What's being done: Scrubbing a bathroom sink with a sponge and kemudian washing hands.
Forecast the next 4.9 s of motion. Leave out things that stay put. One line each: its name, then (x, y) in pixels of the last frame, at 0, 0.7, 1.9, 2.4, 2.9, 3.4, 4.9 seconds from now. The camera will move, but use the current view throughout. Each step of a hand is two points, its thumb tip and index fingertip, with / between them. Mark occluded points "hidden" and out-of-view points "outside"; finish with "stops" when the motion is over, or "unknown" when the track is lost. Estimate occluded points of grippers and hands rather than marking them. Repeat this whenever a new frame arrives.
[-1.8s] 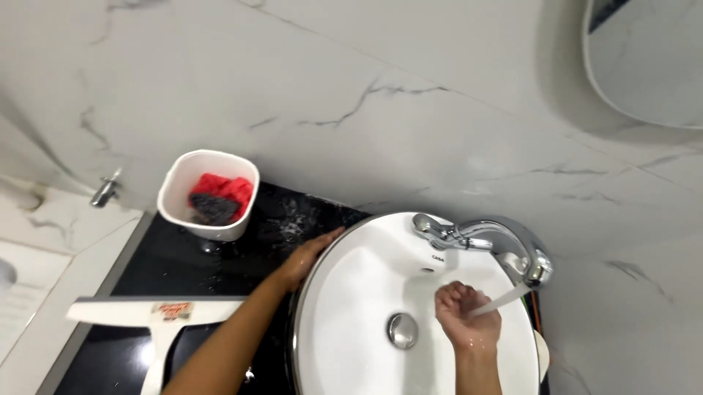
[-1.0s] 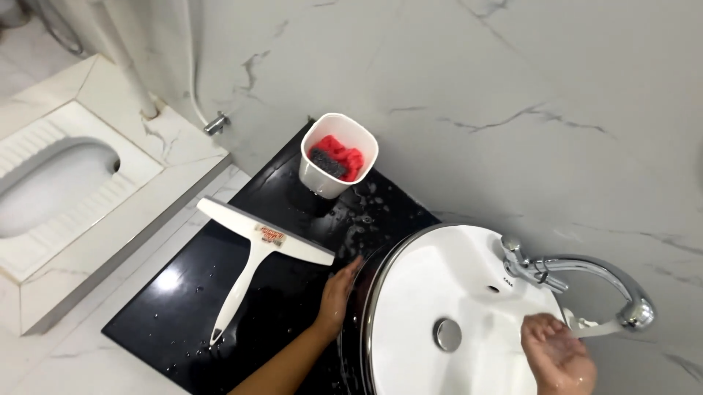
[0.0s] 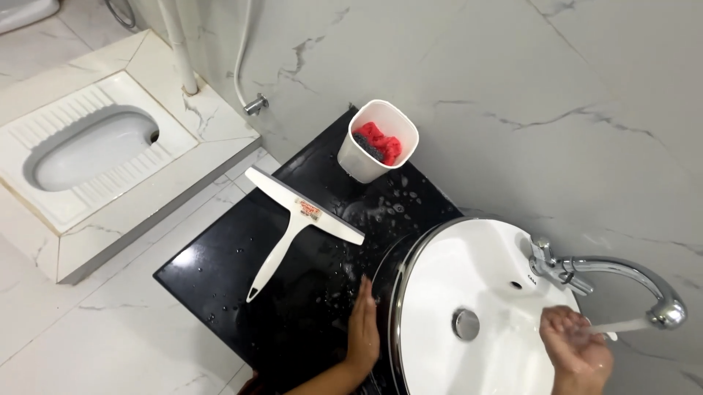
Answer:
left hand: (369, 299)/(367, 283) (389, 299)/(393, 279) (403, 377)/(384, 348) outside/(375, 388) (396, 378)/(385, 347) (410, 387)/(385, 357) (547, 294)/(558, 318)
right hand: (592, 328)/(586, 327) (464, 309)/(444, 306) (479, 381)/(459, 380) (596, 303)/(594, 302) (482, 357)/(481, 364) outside (541, 323)/(540, 307)

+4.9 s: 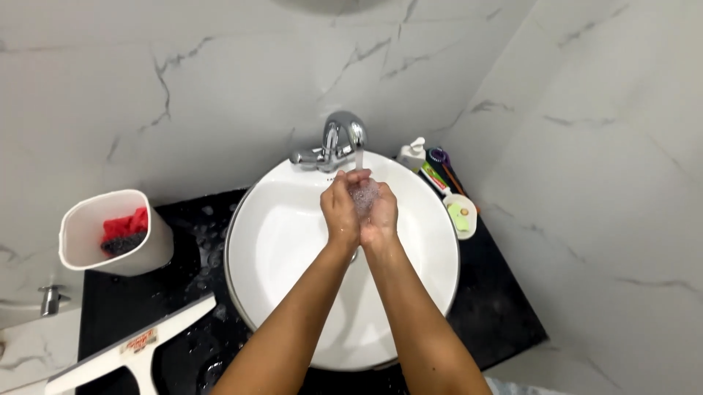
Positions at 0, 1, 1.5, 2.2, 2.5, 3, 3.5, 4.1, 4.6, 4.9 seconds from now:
left hand: (339, 174)/(366, 176) outside/(439, 389) (400, 372)/(414, 364) (345, 225)/(366, 222) (342, 178)/(362, 183) (350, 164)/(372, 168) (379, 192)/(399, 193) (515, 313)/(536, 310) (447, 320)/(452, 303) (466, 325)/(472, 317)
right hand: (374, 185)/(360, 179) (449, 383)/(440, 387) (442, 365)/(425, 364) (377, 220)/(363, 219) (368, 188)/(358, 183) (377, 175)/(371, 173) (403, 196)/(397, 195) (536, 313)/(532, 314) (479, 302)/(466, 303) (492, 319)/(481, 321)

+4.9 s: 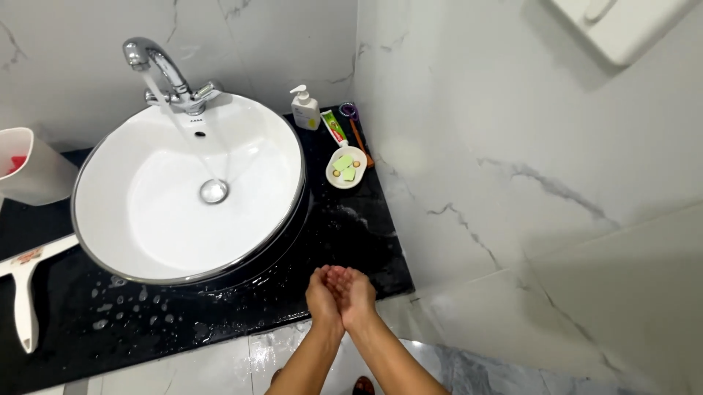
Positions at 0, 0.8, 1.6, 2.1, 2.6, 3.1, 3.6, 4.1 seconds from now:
chrome tap handle: (209, 91) (209, 91) (209, 91) (209, 91) (209, 91) (209, 91) (209, 91) (225, 102)
left hand: (315, 270)/(330, 265) (169, 124)/(196, 125) (141, 91)/(168, 86) (314, 173)/(334, 177) (329, 223)/(340, 213) (344, 236)/(360, 234) (243, 159)/(255, 157) (198, 158)/(210, 161)
right hand: (348, 268)/(336, 268) (209, 131)/(195, 128) (187, 96)/(175, 94) (343, 182)/(331, 180) (358, 202)/(344, 199) (372, 230)/(361, 228) (254, 147)/(249, 146) (214, 88)/(224, 98)

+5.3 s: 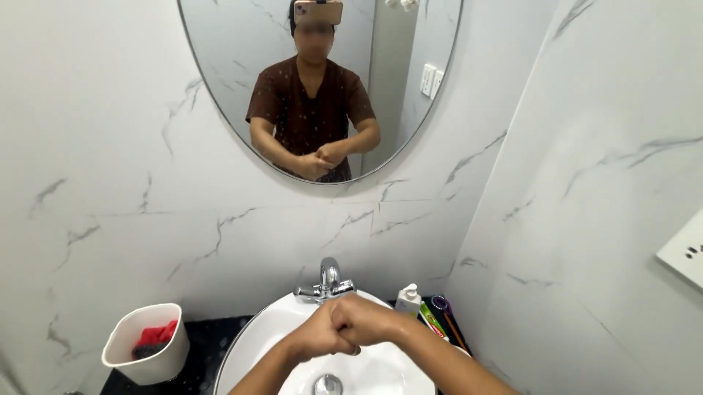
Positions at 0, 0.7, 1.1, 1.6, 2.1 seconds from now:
left hand: (354, 354)/(358, 327) (345, 322)/(344, 316) (345, 348)/(344, 316) outside/(397, 377) (372, 375)/(373, 317)
right hand: (345, 340)/(339, 342) (310, 364)/(315, 337) (349, 370)/(358, 349) (319, 353)/(328, 353) (346, 357)/(336, 349)

